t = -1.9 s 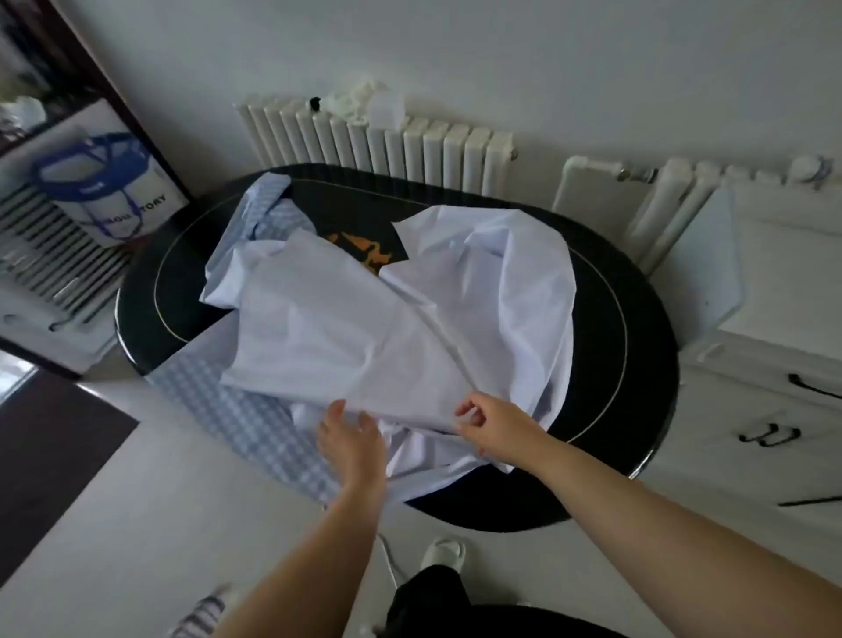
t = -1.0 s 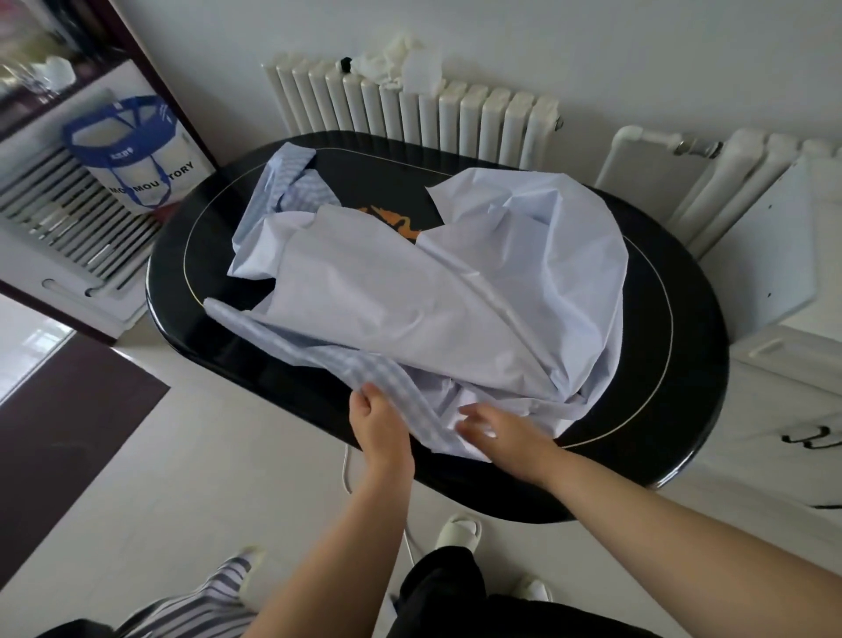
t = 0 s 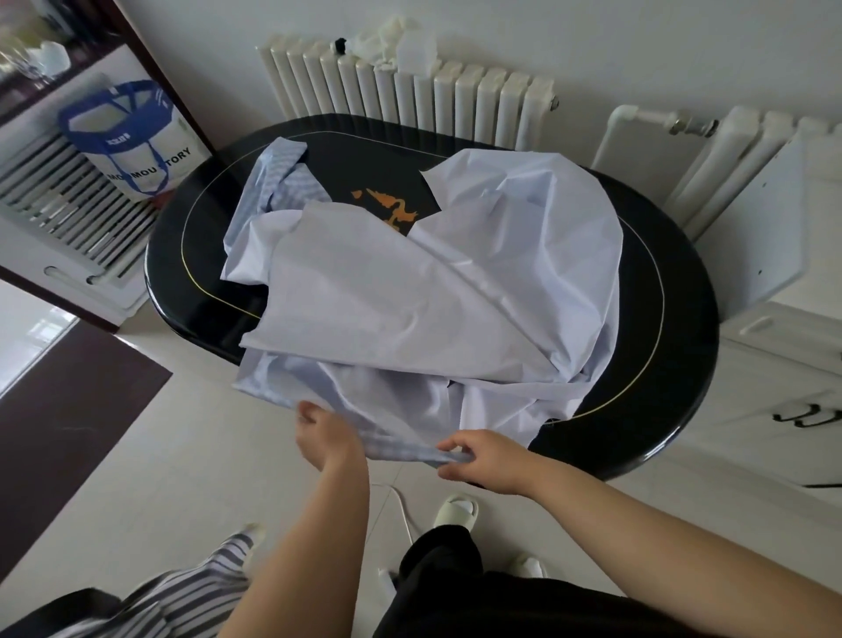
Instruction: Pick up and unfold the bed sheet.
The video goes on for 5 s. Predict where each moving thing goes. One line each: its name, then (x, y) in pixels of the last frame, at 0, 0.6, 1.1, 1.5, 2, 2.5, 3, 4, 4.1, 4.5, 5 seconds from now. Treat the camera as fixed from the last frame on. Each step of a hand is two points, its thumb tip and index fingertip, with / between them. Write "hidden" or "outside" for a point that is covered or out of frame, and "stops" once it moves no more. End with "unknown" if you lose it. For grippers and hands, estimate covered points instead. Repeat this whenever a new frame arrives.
blue and white checked bed sheet: (421, 305) (452, 289) (382, 266) (380, 265) (428, 259) (497, 293) (471, 265) (473, 303) (466, 302) (454, 315) (490, 312)
left hand: (299, 404)/(311, 406) (352, 265)/(351, 261) (424, 285)/(440, 295) (349, 304)/(370, 304) (418, 265)/(421, 269) (496, 274)/(489, 302) (501, 297)/(490, 320) (464, 293)/(448, 295) (455, 271)/(448, 279) (436, 294)/(446, 293) (507, 174)/(484, 188)
right hand: (434, 470)/(434, 449) (581, 303)/(586, 307) (455, 315)/(446, 322) (436, 332)/(445, 291) (585, 306)/(580, 313) (621, 283)/(637, 273) (561, 272)/(564, 279) (581, 248)/(581, 236) (560, 272)/(547, 250) (483, 331)/(465, 313) (584, 339)/(589, 326)

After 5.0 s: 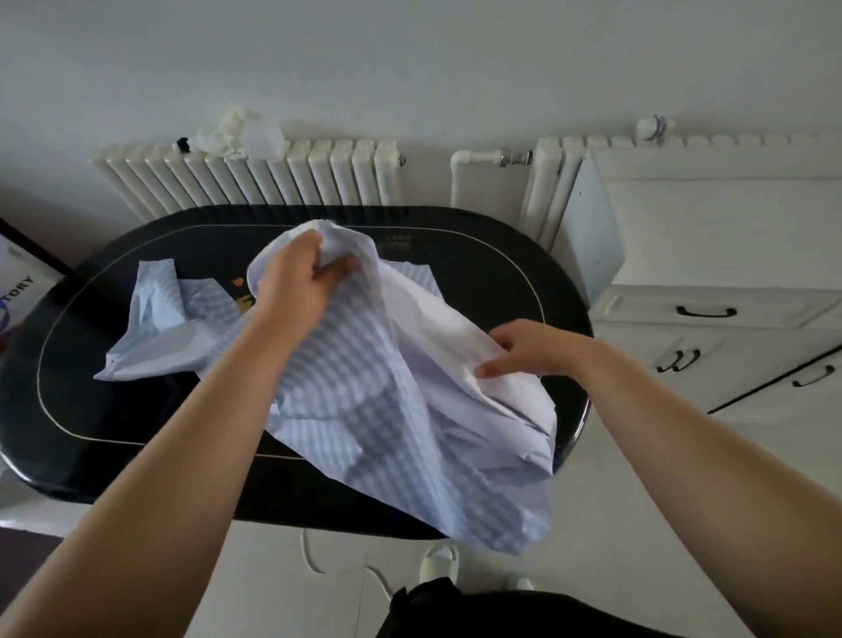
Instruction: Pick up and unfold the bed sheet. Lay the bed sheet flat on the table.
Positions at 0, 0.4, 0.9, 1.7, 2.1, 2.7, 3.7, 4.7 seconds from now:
blue and white checked bed sheet: (382, 375) (445, 320) (455, 359) (434, 374) (467, 395) (442, 363) (459, 385) (707, 561)
left hand: (354, 252)/(340, 266) (359, 182)/(330, 168) (450, 302)/(445, 322) (374, 351)/(370, 387) (447, 383)/(437, 408) (368, 398)/(349, 427) (443, 348)/(440, 321) outside
right hand: (471, 372)/(474, 357) (625, 189)/(621, 187) (677, 385)/(680, 384) (532, 373)/(518, 374) (598, 396)/(590, 390) (414, 381)/(442, 385) (500, 363)/(495, 372) outside

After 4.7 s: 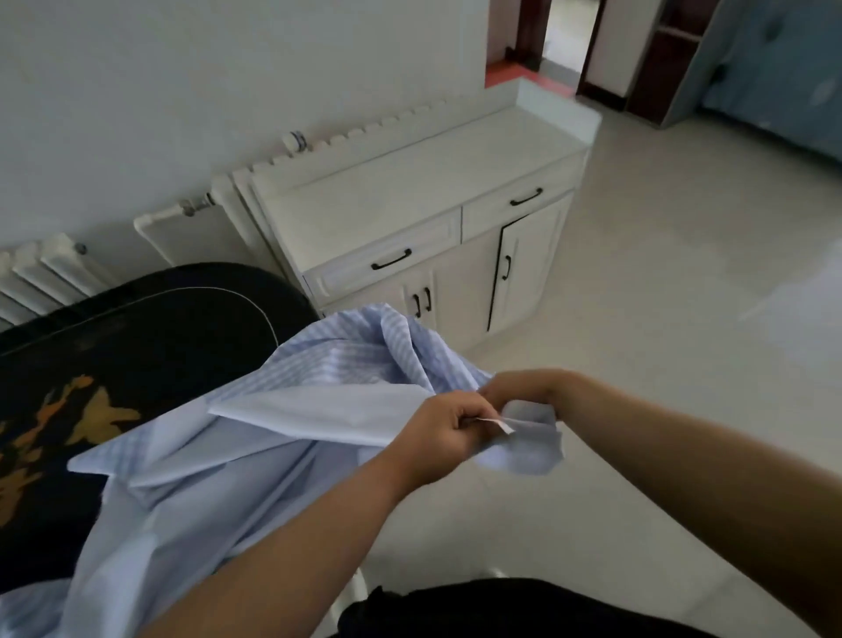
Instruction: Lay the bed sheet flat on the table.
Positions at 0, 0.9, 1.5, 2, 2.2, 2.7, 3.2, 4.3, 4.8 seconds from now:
blue and white checked bed sheet: (283, 441) (593, 486) (506, 403) (409, 402) (384, 391) (373, 414) (383, 419) (363, 364) (345, 357)
left hand: (499, 424)/(502, 435) (571, 378)/(579, 394) (482, 272)/(497, 272) (430, 260)/(430, 272) (410, 254)/(406, 261) (393, 292)/(393, 292) (393, 285)/(400, 302) (357, 110)/(367, 146) (322, 82)/(321, 118)
right hand: (471, 419)/(479, 423) (566, 319)/(556, 332) (504, 239)/(492, 262) (436, 309)/(415, 313) (412, 283)/(409, 320) (393, 318)/(420, 341) (396, 307)/(444, 333) (415, 220)/(403, 228) (371, 281)/(381, 281)

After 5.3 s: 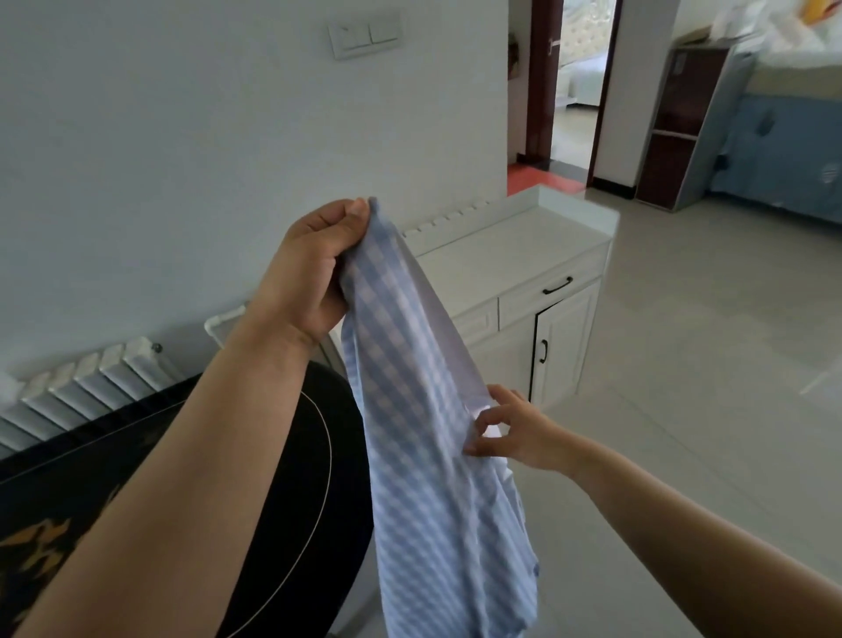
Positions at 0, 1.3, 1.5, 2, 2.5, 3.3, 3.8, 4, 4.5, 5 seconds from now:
blue and white checked bed sheet: (434, 454) (467, 423) (465, 397) (457, 413) (455, 442) (457, 432) (456, 436) (457, 432) (471, 461) (475, 505)
left hand: (368, 207)/(394, 225) (311, 212)/(331, 229) (324, 222)/(341, 240) (296, 228)/(312, 245) (322, 211)/(331, 229) (350, 187)/(357, 212) (329, 217)/(337, 240) (316, 221)/(326, 242) (397, 267)/(390, 250) (498, 391)/(479, 385)
right hand: (461, 454)/(469, 444) (537, 365)/(541, 363) (586, 339)/(589, 342) (554, 324)/(553, 323) (534, 404)/(553, 402) (565, 380)/(569, 395) (559, 377)/(565, 392) (550, 369)/(561, 387) (510, 330)/(517, 345) (484, 366)/(497, 384)

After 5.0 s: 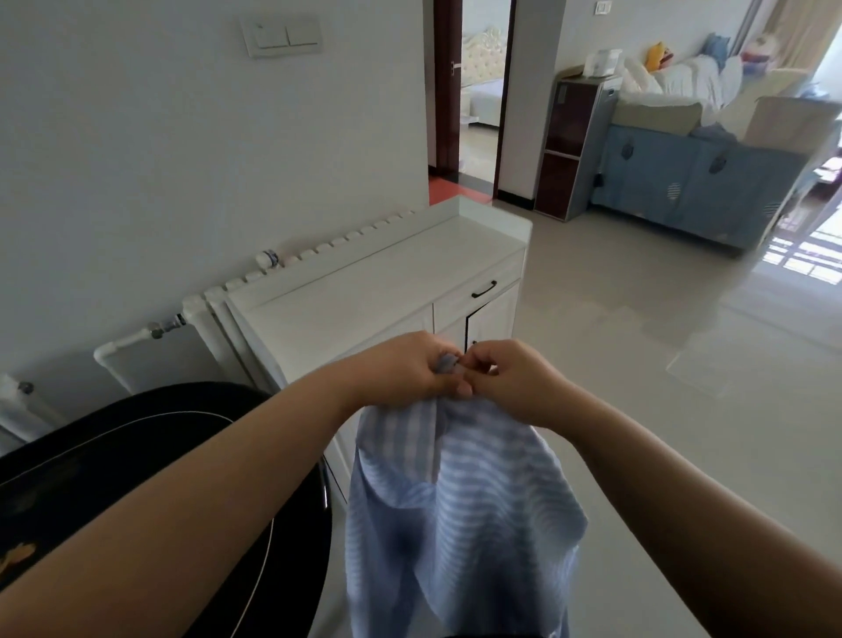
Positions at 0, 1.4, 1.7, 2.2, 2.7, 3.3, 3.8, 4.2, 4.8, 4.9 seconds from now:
blue and white checked bed sheet: (460, 506) (459, 542) (463, 553) (450, 512) (426, 480) (406, 445) (417, 461) (414, 461) (430, 441) (430, 439)
left hand: (470, 392)/(452, 387) (431, 422)/(414, 401) (429, 433)/(418, 407) (406, 387)/(406, 375) (360, 318)/(361, 313) (336, 236)/(341, 236) (278, 260)/(275, 264) (296, 289)/(285, 299) (279, 323)/(268, 333) (268, 330)/(254, 339)
right hand: (454, 369)/(467, 385) (447, 485)/(415, 471) (431, 469)/(432, 485) (472, 424)/(506, 430) (468, 423)/(494, 422) (446, 486)/(478, 492) (505, 446)/(508, 467) (532, 472)/(543, 469) (598, 380)/(598, 396) (593, 365)/(608, 372)

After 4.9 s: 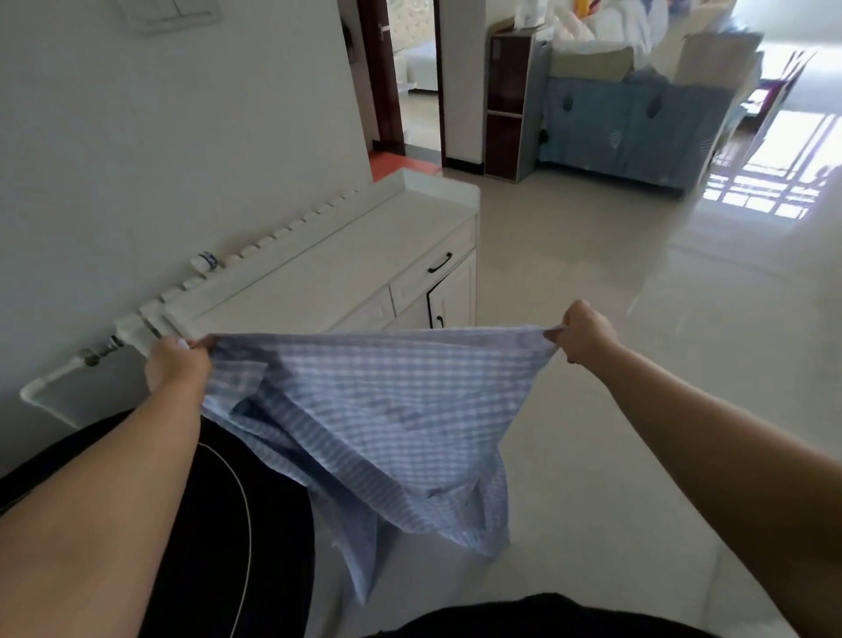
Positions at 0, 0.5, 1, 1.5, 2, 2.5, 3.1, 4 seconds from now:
blue and white checked bed sheet: (395, 428) (409, 416) (403, 397) (409, 412) (417, 417) (433, 383) (428, 424) (463, 467)
left hand: (203, 341)/(191, 353) (203, 349)/(200, 356) (200, 312)/(207, 323) (232, 324)/(231, 341) (236, 342)/(239, 356) (288, 214)/(277, 233) (376, 205)/(397, 247) (422, 274)/(430, 281)
right hand: (548, 327)/(563, 331) (574, 286)/(559, 279) (554, 252)/(562, 246) (588, 258)/(583, 273) (589, 265)/(588, 273) (574, 226)/(563, 239) (408, 304)/(395, 292) (453, 317)/(453, 326)

